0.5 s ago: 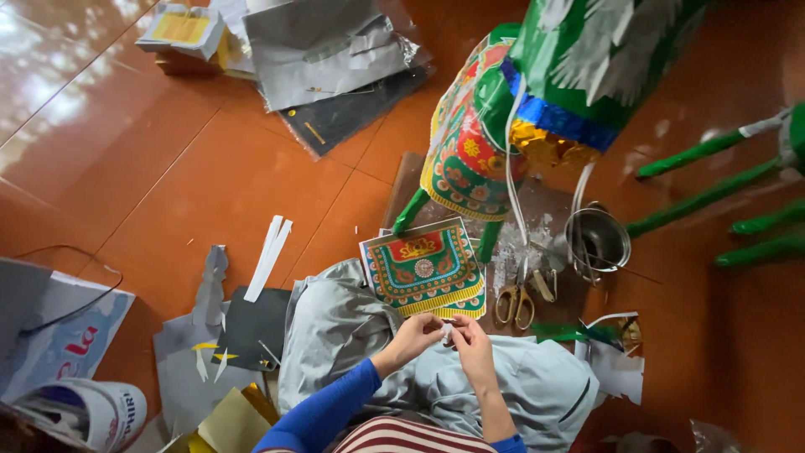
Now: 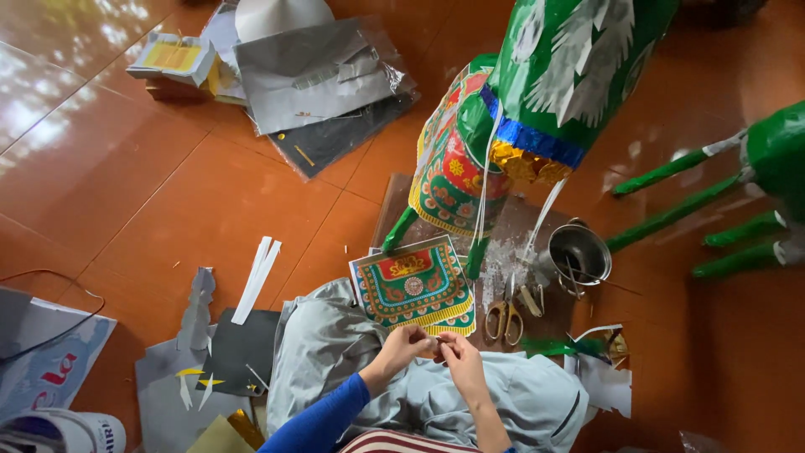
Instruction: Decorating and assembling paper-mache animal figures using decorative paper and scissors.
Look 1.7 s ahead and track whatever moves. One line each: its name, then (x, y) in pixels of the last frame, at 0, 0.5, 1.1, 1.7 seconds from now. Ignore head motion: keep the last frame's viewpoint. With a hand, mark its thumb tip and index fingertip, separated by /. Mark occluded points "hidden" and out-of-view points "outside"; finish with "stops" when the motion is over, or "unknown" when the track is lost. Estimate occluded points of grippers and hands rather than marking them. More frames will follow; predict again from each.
small thin white paper strip: (435, 340) (433, 342) (437, 339) (478, 347)
right hand: (442, 345)/(439, 335) (436, 345)/(432, 341) (441, 346)/(437, 343) (488, 353)/(485, 350)

